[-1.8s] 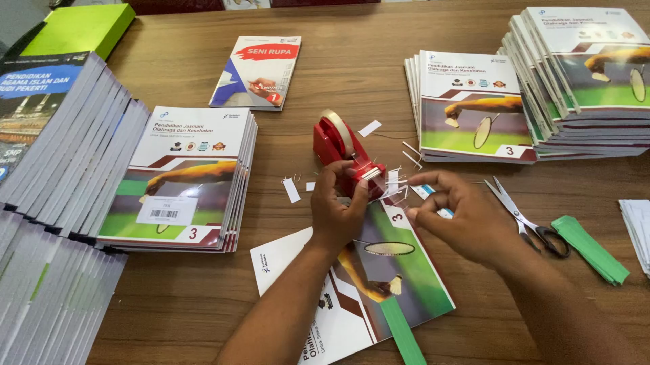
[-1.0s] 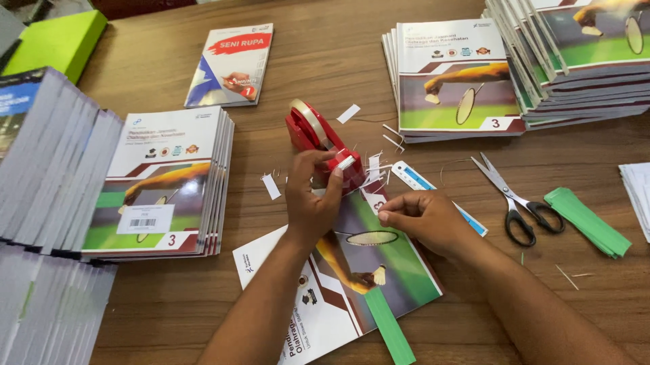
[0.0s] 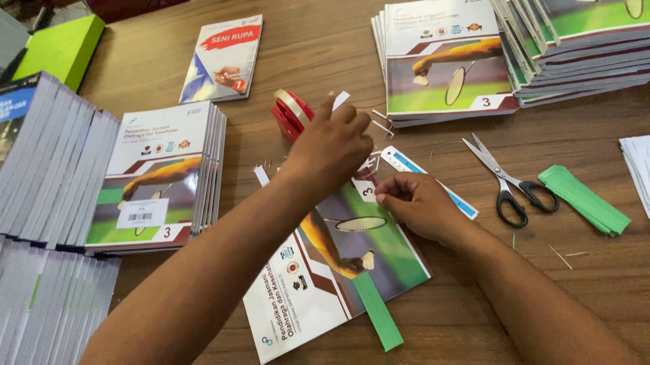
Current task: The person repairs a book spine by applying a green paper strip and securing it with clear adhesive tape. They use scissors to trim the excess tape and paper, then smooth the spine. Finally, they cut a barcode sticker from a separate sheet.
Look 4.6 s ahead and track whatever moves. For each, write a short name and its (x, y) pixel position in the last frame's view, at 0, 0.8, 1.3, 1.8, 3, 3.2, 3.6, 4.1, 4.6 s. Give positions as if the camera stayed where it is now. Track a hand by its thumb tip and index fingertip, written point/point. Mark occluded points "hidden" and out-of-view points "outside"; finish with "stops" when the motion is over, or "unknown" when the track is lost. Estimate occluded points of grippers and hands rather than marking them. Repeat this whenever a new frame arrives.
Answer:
thin curled white paper scrap: hidden (393, 337) outside outside outside outside outside outside outside
left hand: (354, 144)/(358, 144) (361, 322)/(368, 314) outside outside outside/(396, 359) outside outside outside outside
right hand: (383, 203)/(379, 198) (446, 356)/(435, 347) outside outside outside/(462, 333) outside/(458, 346) outside/(453, 344) outside/(447, 357) outside/(445, 363)

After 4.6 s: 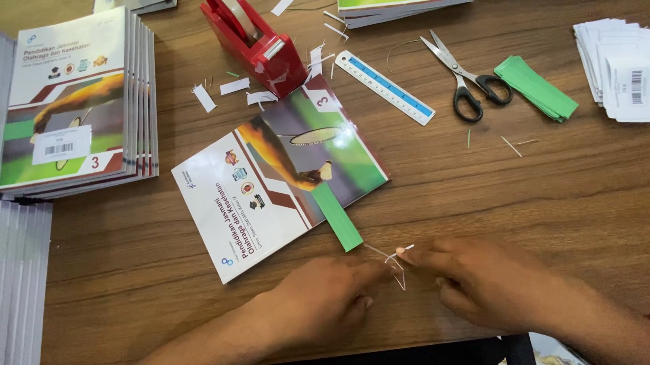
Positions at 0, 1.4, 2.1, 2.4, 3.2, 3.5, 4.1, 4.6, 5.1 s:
thin curled white paper scrap: (396, 260) (359, 313) stops
piece of clear tape: hidden hidden (312, 261) (326, 222) (330, 208) (330, 198) stops
left hand: (362, 302)/(394, 272) (332, 282)/(343, 272) (289, 243)/(295, 236) (285, 200)/(292, 197) (294, 206)/(300, 205) (297, 193)/(304, 191) (312, 176)/(324, 156) (313, 174)/(319, 158) (315, 174)/(318, 160)
right hand: (452, 286)/(405, 259) (428, 309)/(413, 288) (341, 312)/(341, 311) (366, 296)/(355, 251) (372, 260)/(365, 256) (375, 258)/(366, 248) (369, 265)/(362, 253) stops

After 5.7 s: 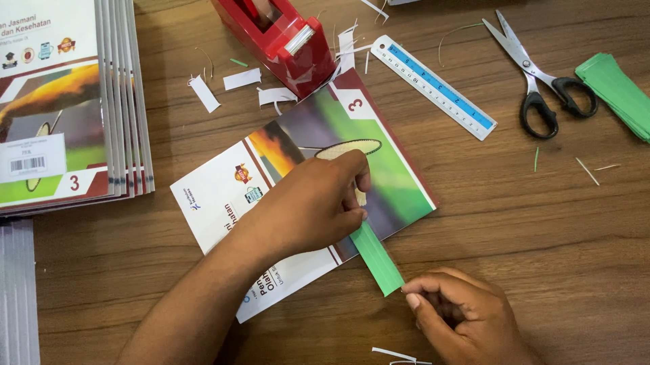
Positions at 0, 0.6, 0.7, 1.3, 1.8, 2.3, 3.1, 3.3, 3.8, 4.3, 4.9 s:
green paper strip: (376, 257) (376, 257) (376, 257) (376, 257) (376, 257) (376, 257) (375, 257) (361, 260) (350, 261) (355, 263) (348, 250)
black-handled scissors: (533, 73) (533, 73) (533, 73) (533, 73) (533, 73) (533, 73) (533, 73) (533, 73) (533, 73) (533, 73) (526, 170)
thin curled white paper scrap: (397, 356) (397, 356) (397, 356) (397, 356) (397, 356) (399, 364) (366, 127) (357, 61) (344, 97) stops
piece of clear tape: (384, 252) (387, 258) (389, 258) (393, 264) (394, 270) (397, 276) (391, 271) (375, 272) (361, 275) (370, 283) (361, 271)
left hand: (355, 213)/(358, 193) (350, 212)/(354, 201) (357, 221)/(365, 212) (370, 345)/(386, 256) (350, 281)/(356, 255) (352, 287)/(352, 262) (339, 285)/(333, 240) (322, 281)/(324, 241) (340, 286)/(338, 264) (359, 284)/(371, 274) (365, 289)/(367, 290)
right hand: (414, 306)/(406, 297) (415, 303)/(406, 281) (416, 302)/(413, 275) (417, 301)/(414, 280) (433, 303)/(438, 247) outside (419, 198)/(422, 195) (384, 109)/(377, 97) (514, 108)/(530, 106) (581, 121)/(610, 111) (526, 217)/(525, 151)

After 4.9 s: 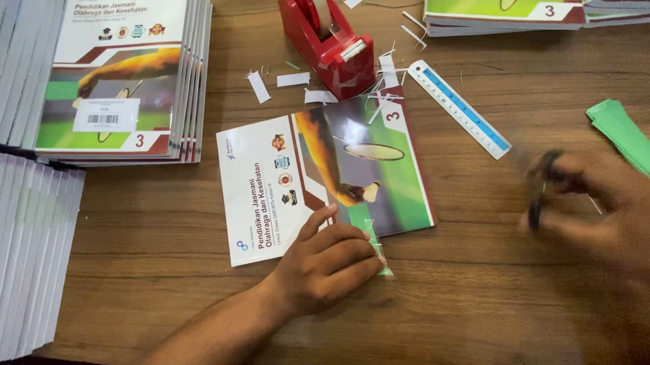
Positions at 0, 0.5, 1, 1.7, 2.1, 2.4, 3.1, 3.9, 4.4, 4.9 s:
black-handled scissors: (533, 182) (442, 262) (439, 257) (442, 257) (448, 255) (515, 174) (444, 252) (435, 252) (430, 257) (426, 256)
piece of clear tape: (376, 244) (374, 235) (372, 234) (374, 235) (375, 236) (376, 241) (374, 234) stops
right hand: (529, 228)/(534, 169) (467, 289)/(471, 235) (475, 277)/(472, 235) (478, 274)/(480, 241) (477, 271)/(480, 243) (514, 216)/(548, 155) (455, 293)/(467, 224) (449, 278)/(466, 227) (441, 283)/(462, 234) (441, 274)/(461, 239)

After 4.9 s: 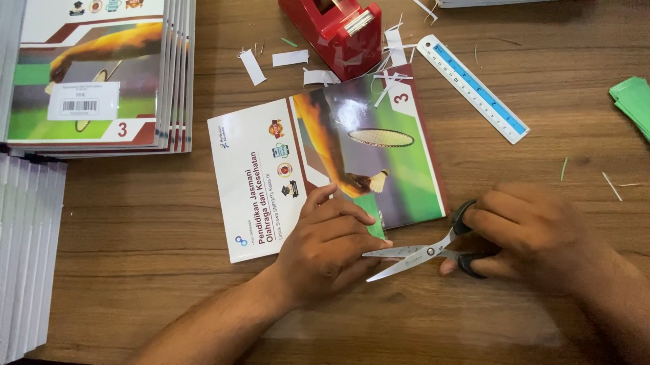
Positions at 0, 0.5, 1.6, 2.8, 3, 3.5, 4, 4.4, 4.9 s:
textbook with badminton cover: (326, 164) (326, 164) (326, 164) (326, 164) (326, 164) (329, 169) (346, 165) (358, 152) (387, 268)
green paper strip: (372, 215) (373, 215) (374, 223) (378, 228) (377, 232) (377, 241) (385, 233) (399, 208) (469, 203)
black-handled scissors: (436, 250) (435, 250) (495, 198) (577, 123) stops
piece of clear tape: (382, 226) (383, 226) (384, 231) (387, 230) (386, 235) (387, 241) (396, 235) (410, 208) (487, 202)
left hand: (385, 258)/(385, 247) (387, 256)/(383, 252) (388, 255)/(388, 251) (396, 267)/(394, 268) (395, 283)/(405, 282) (359, 256)/(382, 227) (354, 250)/(360, 216) (352, 217)/(358, 199) (383, 204)/(366, 211)
right hand: (451, 267)/(472, 230) (445, 264)/(473, 235) (496, 226)/(518, 165) (403, 254)/(406, 233) (393, 254)/(398, 234) (388, 265)/(402, 230) (405, 262)/(415, 226) (416, 227)/(446, 203) (516, 231)/(601, 181)

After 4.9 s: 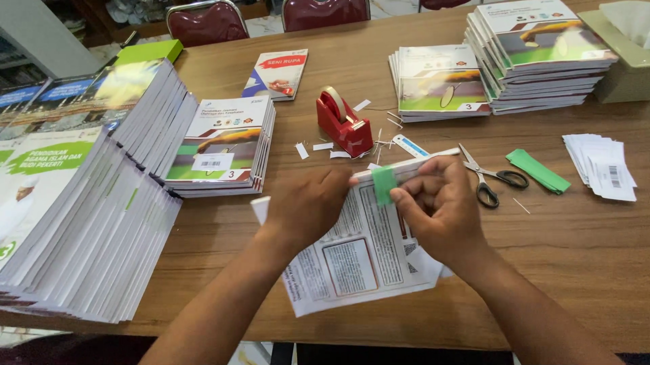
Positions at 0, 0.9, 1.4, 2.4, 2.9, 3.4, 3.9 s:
textbook with badminton cover: (355, 233) (353, 250) (347, 252) stops
green paper strip: (384, 186) (360, 203) stops
piece of clear tape: (392, 186) (366, 202) stops
left hand: (345, 180)/(338, 184) (348, 202)/(356, 193) (362, 228)/(357, 197) (362, 230)/(362, 215) (360, 223)/(359, 214) stops
right hand: (400, 190)/(424, 167) (375, 203)/(381, 186) (382, 234)/(381, 225) (381, 256)/(376, 243) (384, 280)/(388, 259) (400, 283)/(385, 249) (414, 290)/(390, 249)

